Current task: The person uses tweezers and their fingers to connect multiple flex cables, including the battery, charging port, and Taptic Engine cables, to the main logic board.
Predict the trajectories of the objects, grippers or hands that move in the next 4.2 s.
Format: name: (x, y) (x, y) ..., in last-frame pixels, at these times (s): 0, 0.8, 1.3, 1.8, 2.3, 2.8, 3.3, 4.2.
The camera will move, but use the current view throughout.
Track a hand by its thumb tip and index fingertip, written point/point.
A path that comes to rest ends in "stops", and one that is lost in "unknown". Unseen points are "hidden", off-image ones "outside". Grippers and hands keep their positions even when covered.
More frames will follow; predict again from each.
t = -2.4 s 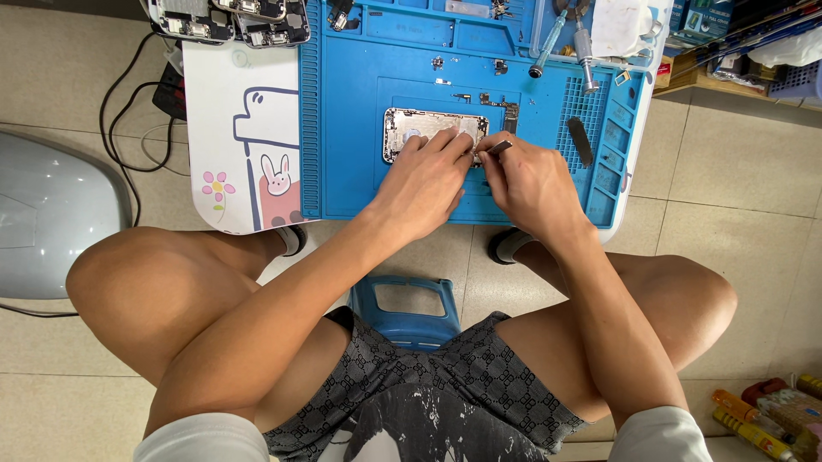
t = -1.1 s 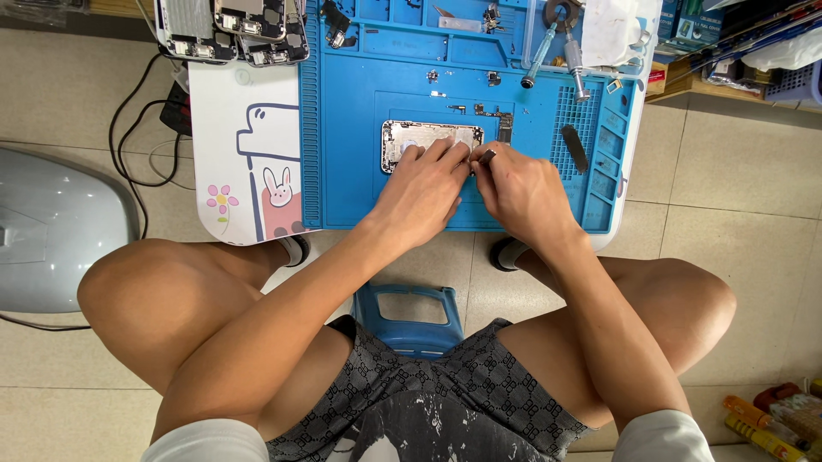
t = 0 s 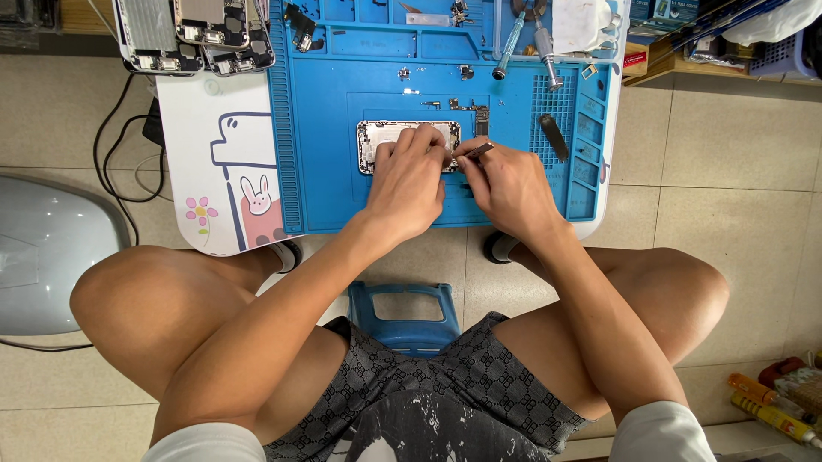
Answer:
metal tweezers: (474, 151) (464, 154) (468, 152) (471, 151) (463, 156) (465, 155) (462, 156) (531, 139)
right hand: (468, 154)/(457, 155) (464, 155)/(454, 153) (468, 155)/(459, 155) (467, 153)/(458, 152) (463, 157)/(456, 156) (464, 156)/(457, 155) (462, 157)/(453, 153) (529, 119)/(516, 115)

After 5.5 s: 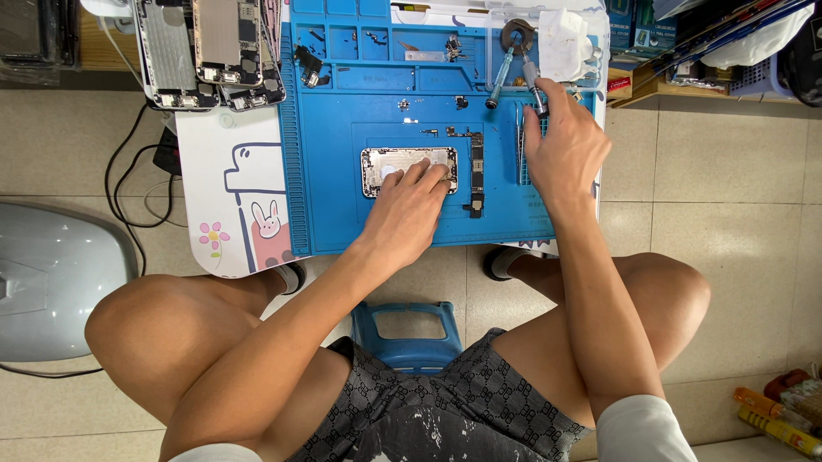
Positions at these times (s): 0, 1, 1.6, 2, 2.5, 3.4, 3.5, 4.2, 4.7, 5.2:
silver precision screwdriver: (533, 83) (478, 168) (476, 169) (477, 169) (472, 175) stops
right hand: (530, 108)/(539, 84) (467, 165)/(477, 165) (465, 165)/(474, 165) (468, 166)/(475, 167) (465, 168)/(463, 158) (464, 181)/(468, 168) (464, 180)/(468, 168) (466, 177)/(470, 168) (466, 181)/(467, 170) (461, 177)/(465, 163)

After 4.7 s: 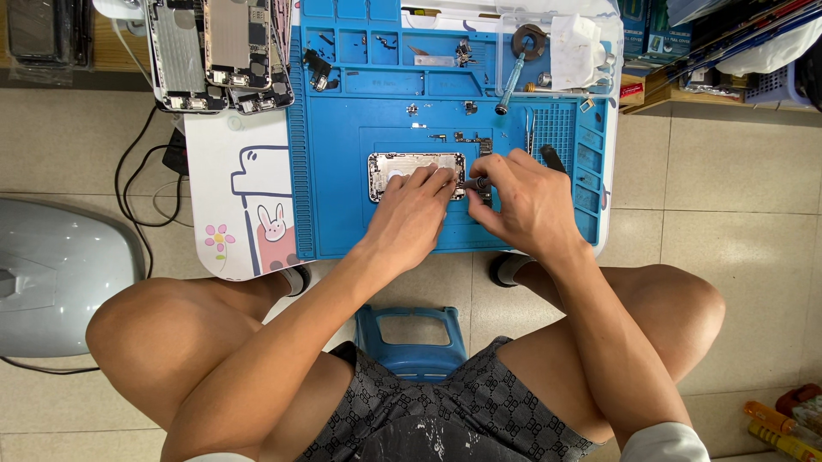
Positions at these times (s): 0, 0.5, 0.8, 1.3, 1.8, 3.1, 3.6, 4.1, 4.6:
silver precision screwdriver: (478, 184) (479, 184) (476, 183) (474, 182) (476, 182) (554, 91) (539, 92) (548, 90) (548, 90)
left hand: (444, 209)/(454, 189) (442, 210)/(452, 191) (441, 209)/(453, 190) (442, 209)/(453, 191) (443, 208)/(456, 189) (449, 181)/(453, 183) stops
right hand: (473, 187)/(474, 176) (469, 183)/(473, 169) (465, 181)/(471, 168) (470, 184)/(472, 172) (471, 187)/(472, 174) (548, 80)/(560, 69) (532, 93)/(547, 73) (523, 144)/(530, 141) (525, 168)/(531, 155)

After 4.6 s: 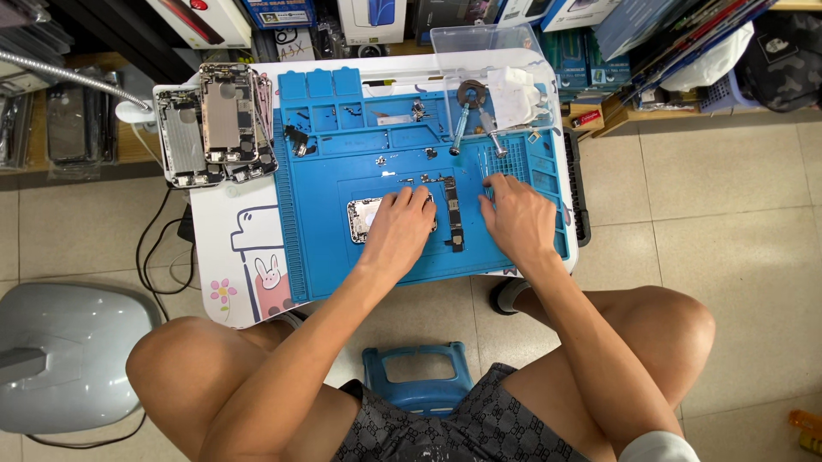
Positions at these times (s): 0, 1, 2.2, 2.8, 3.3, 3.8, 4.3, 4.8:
gold phone housing: (390, 218) (397, 216) (424, 213) (441, 230) (430, 240) (433, 243) (444, 241) (440, 241)
metal tweezers: (488, 186) (488, 206) (520, 175) (492, 184) (491, 175) (515, 182) (484, 222) (476, 224)
left hand: (423, 220)/(425, 214) (390, 195)/(397, 196) (393, 203)/(402, 186) (423, 213)/(403, 164) (405, 193)/(423, 192) (404, 198)/(420, 202) (418, 198)/(436, 203) (418, 201)/(436, 206)
right hand: (485, 198)/(488, 186) (497, 217)/(487, 214) (505, 169)/(490, 172) (456, 183)/(467, 178) (480, 165)/(468, 170) (491, 172)/(492, 172) (448, 211)/(454, 211) (446, 213)/(446, 215)

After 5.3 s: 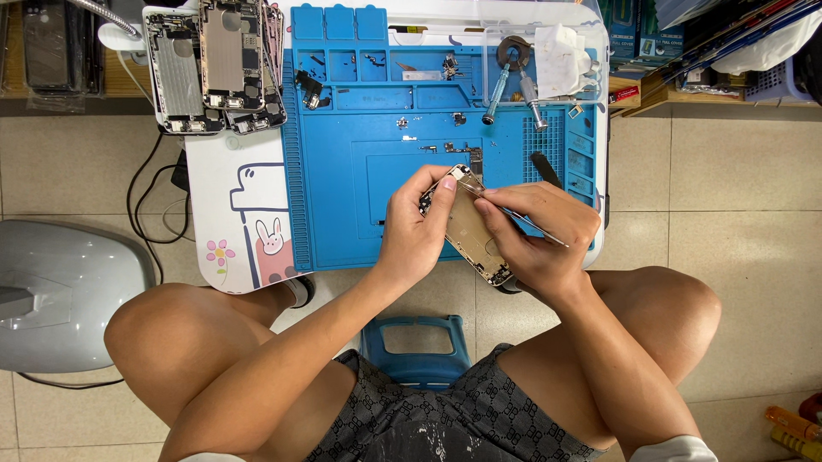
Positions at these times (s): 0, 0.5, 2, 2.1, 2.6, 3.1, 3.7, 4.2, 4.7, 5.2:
gold phone housing: (471, 226) (472, 227) (461, 232) (463, 232) (462, 233) (466, 232) (467, 230) (467, 229) (460, 228) (345, 126)
metal tweezers: (518, 216) (521, 213) (523, 206) (517, 211) (507, 226) (521, 213) (517, 223) (513, 225) (509, 218) (429, 252)
left hand: (451, 178)/(469, 184) (462, 178)/(474, 178) (445, 174)/(457, 183) (450, 171)/(457, 185) (452, 171)/(459, 183) (452, 171)/(464, 178) (452, 172)/(467, 176) (450, 172)/(466, 177) (448, 172)/(458, 174) (309, 121)/(284, 76)
right hand: (483, 195)/(482, 200) (484, 194)/(481, 197) (486, 186)/(486, 186) (483, 190)/(482, 192) (475, 197)/(473, 202) (485, 193)/(484, 196) (481, 194)/(477, 198) (480, 195)/(476, 202) (477, 192)/(477, 196) (404, 253)/(404, 249)

